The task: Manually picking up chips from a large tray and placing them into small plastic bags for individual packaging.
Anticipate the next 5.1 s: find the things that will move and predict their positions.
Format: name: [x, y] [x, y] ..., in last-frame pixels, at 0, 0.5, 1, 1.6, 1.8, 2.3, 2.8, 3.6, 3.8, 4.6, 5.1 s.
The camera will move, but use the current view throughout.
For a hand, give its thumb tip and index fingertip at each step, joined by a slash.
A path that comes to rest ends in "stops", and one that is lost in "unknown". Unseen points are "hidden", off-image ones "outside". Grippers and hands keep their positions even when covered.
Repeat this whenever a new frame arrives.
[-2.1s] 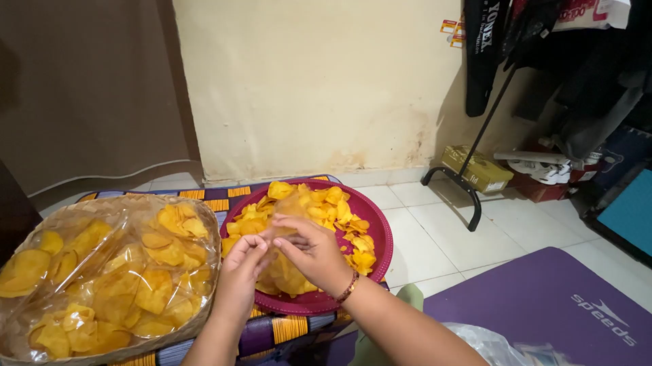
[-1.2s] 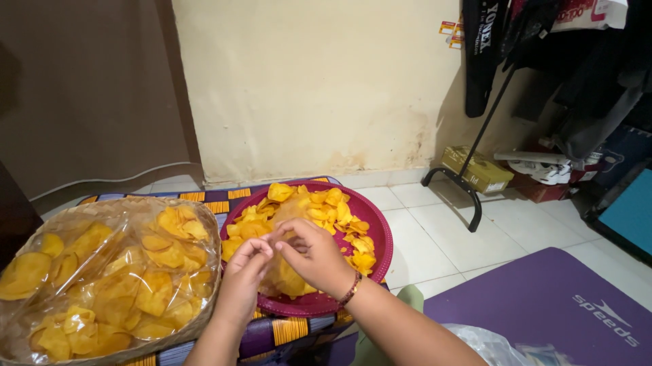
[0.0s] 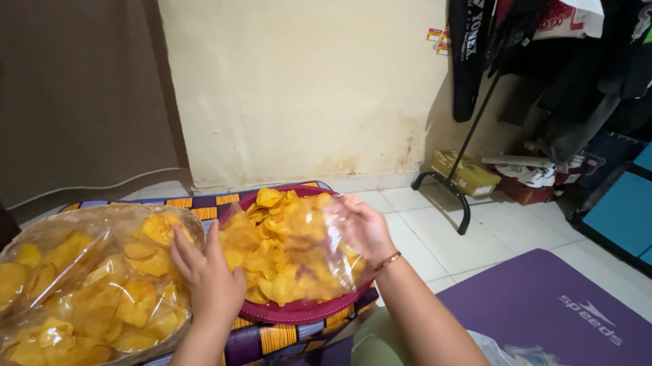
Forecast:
clear plastic bag: [324, 242] [283, 253] [335, 234] [287, 289] [288, 296] [278, 282] [286, 291] [291, 297] [293, 295] [288, 294] [276, 287]
clear plastic bag: [248, 249] [244, 261] [245, 277] hidden hidden hidden hidden hidden hidden hidden [268, 301]
left hand: [231, 272]/[214, 223] [262, 261]/[264, 242] [237, 261]/[223, 219] [276, 287]/[270, 252] [271, 279]/[263, 254] [256, 266]/[255, 252] [253, 255]/[256, 261] [268, 262]/[264, 273] [266, 261]/[268, 271] [271, 269]/[273, 258] [262, 273]/[264, 263]
right hand: [349, 204]/[344, 199] [304, 223]/[304, 227] [372, 198]/[375, 199] [302, 259]/[290, 240] [302, 258]/[297, 260] [299, 259]/[295, 253] [297, 247]/[299, 248] [295, 237]/[306, 253] [296, 235]/[305, 251] [297, 239]/[301, 244] [292, 272]/[279, 243]

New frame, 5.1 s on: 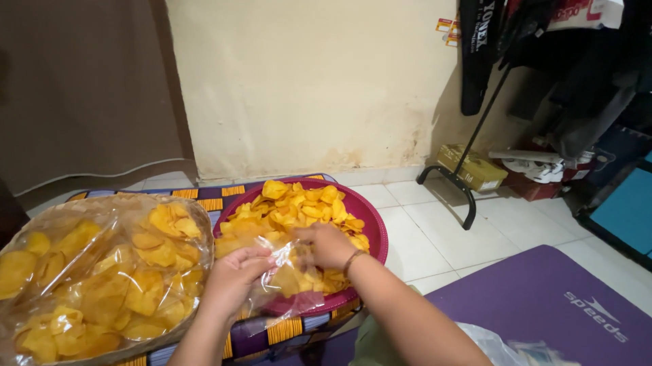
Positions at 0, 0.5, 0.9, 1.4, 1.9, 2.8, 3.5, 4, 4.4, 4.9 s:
clear plastic bag: [283, 278] [276, 275] [274, 283] [281, 296] [288, 294] [299, 233] [264, 239] [268, 244] [279, 257] [286, 262]
large oval yellow chip: hidden hidden [298, 217] [285, 257] [283, 295] [307, 238] [266, 249] [272, 253] [285, 271] [293, 277]
small yellow chip: hidden hidden hidden hidden hidden hidden hidden [343, 232] [347, 230] [328, 232]
left hand: [269, 264]/[271, 254] [268, 266]/[267, 256] [266, 265]/[262, 257] [285, 280]/[281, 278] [288, 275]/[291, 270] [280, 259]/[286, 251] [259, 250]/[254, 221] [268, 251]/[267, 224] [285, 264]/[285, 242] [293, 272]/[294, 248]
right hand: [299, 264]/[286, 235] [300, 254]/[299, 256] [322, 222]/[321, 220] [307, 244]/[301, 244] [303, 262]/[296, 271] [329, 203]/[310, 204] [329, 299]/[316, 273] [346, 246]/[344, 226] [349, 233]/[351, 234] [312, 234]/[312, 231]

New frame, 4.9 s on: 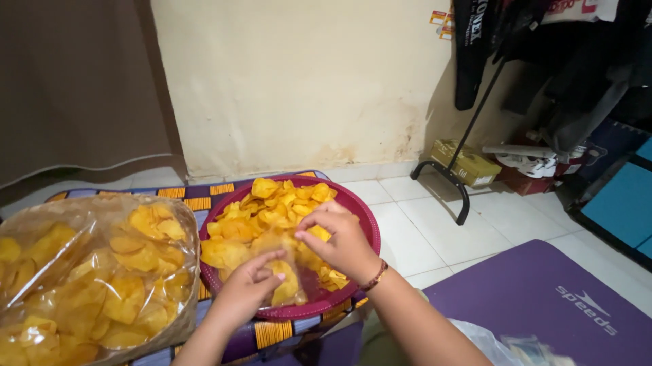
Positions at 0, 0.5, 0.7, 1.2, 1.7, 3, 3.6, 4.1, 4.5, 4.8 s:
clear plastic bag: [275, 264] [267, 254] [264, 255] [262, 255] [265, 255] [253, 249] [270, 258] [258, 253] [265, 261] [276, 265]
large oval yellow chip: [282, 281] [267, 272] [264, 271] [265, 271] [266, 272] [255, 266] [269, 275] [262, 271] [267, 278] [276, 284]
left hand: [282, 275]/[283, 250] [263, 266]/[265, 241] [261, 264]/[263, 240] [260, 264]/[263, 240] [263, 264]/[265, 241] [251, 259]/[253, 234] [264, 272]/[272, 246] [258, 263]/[259, 237] [261, 269]/[266, 245] [271, 273]/[277, 250]
right hand: [301, 237]/[302, 233] [314, 278]/[315, 250] [308, 275]/[303, 261] [336, 252]/[338, 244] [334, 233]/[337, 237] [327, 253]/[335, 256] [313, 217]/[314, 216] [328, 272]/[331, 270] [329, 207]/[325, 198] [305, 222]/[300, 217]

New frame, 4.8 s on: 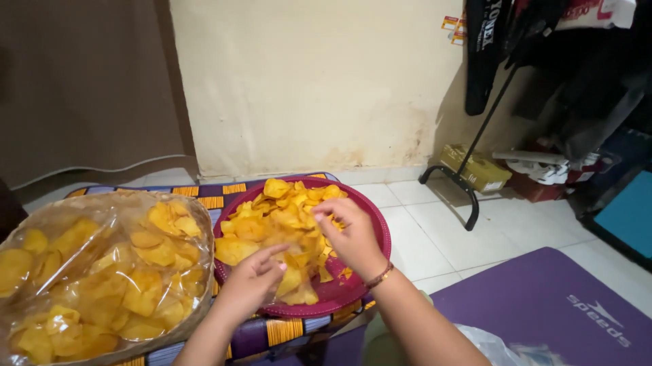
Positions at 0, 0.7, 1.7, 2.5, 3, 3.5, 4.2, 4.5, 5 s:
clear plastic bag: [288, 259] [262, 238] [290, 262] [280, 232] [262, 227] [258, 223] [264, 224] [263, 225] [293, 241]
large oval yellow chip: [288, 278] [269, 259] [291, 280] [285, 257] [261, 246] [253, 244] [258, 246] [257, 247] hidden
round yellow chip: hidden hidden hidden hidden hidden hidden hidden [326, 237] [313, 214]
left hand: [284, 267]/[290, 245] [262, 249]/[262, 226] [286, 271]/[294, 249] [246, 238]/[268, 223] [255, 245]/[251, 220] [247, 243]/[247, 218] [253, 245]/[253, 223] [252, 245]/[251, 222] [281, 260]/[285, 239]
right hand: [319, 218]/[315, 213] [312, 252]/[320, 253] [310, 226]/[313, 222] [307, 228]/[306, 229] [320, 233]/[318, 229] [315, 254]/[316, 253] [332, 278]/[325, 262] [335, 231]/[336, 231] [332, 210]/[327, 204]

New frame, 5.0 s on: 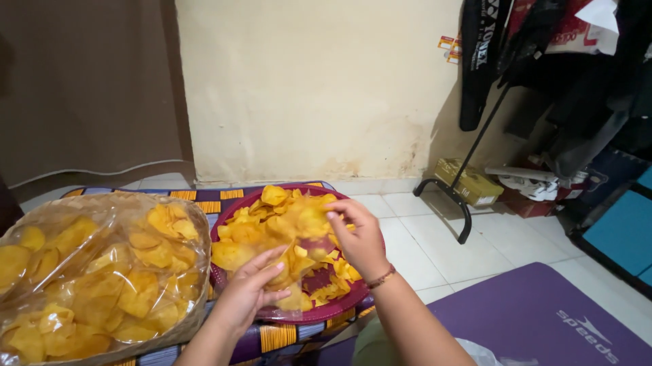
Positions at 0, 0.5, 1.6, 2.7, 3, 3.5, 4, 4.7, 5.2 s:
clear plastic bag: [292, 247] [289, 249] [290, 253] [263, 237] [264, 235] [273, 239] [275, 241] [280, 246] [284, 248]
round yellow chip: [313, 221] [303, 234] [291, 251] [251, 235] [251, 235] [259, 238] [262, 240] [268, 245] [270, 247]
left hand: [280, 266]/[285, 246] [281, 267]/[282, 249] [282, 267]/[288, 257] [259, 256]/[266, 254] [257, 253]/[265, 255] [265, 256]/[272, 258] [267, 258]/[275, 257] [272, 263]/[280, 257] [276, 267]/[282, 259]
right hand: [331, 216]/[326, 211] [320, 228]/[316, 221] [315, 236]/[312, 230] [316, 277]/[311, 263] [321, 266]/[322, 263] [326, 244]/[323, 246] [321, 246]/[318, 244] [329, 216]/[328, 212] [311, 234]/[306, 229]

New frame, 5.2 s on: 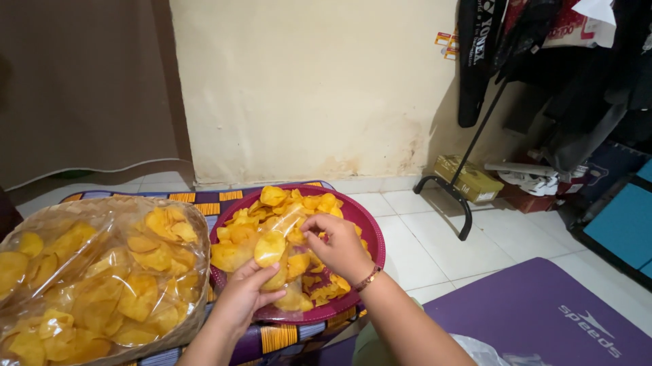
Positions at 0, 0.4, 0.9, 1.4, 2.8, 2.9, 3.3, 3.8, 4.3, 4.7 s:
clear plastic bag: [282, 249] [283, 247] [282, 247] [284, 246] [290, 243] [288, 249] [280, 251] [279, 255] [295, 262] [291, 247]
round yellow chip: [269, 248] [269, 247] [267, 248] [270, 250] [279, 250] [275, 257] [269, 258] [267, 260] [273, 261] hidden
left hand: [275, 268]/[281, 260] [275, 267]/[280, 259] [275, 265]/[280, 258] [276, 264]/[280, 257] [260, 265]/[265, 244] [270, 266]/[277, 251] [262, 252]/[274, 239] [260, 249]/[268, 234] [251, 251]/[259, 243] [251, 256]/[254, 240]
right hand: [309, 235]/[304, 230] [315, 229]/[312, 222] [303, 244]/[298, 235] [309, 229]/[299, 220] [321, 224]/[317, 235] [314, 229]/[312, 240] [308, 240]/[318, 257] [312, 239]/[297, 232] [326, 236]/[314, 234] [320, 239]/[314, 233]

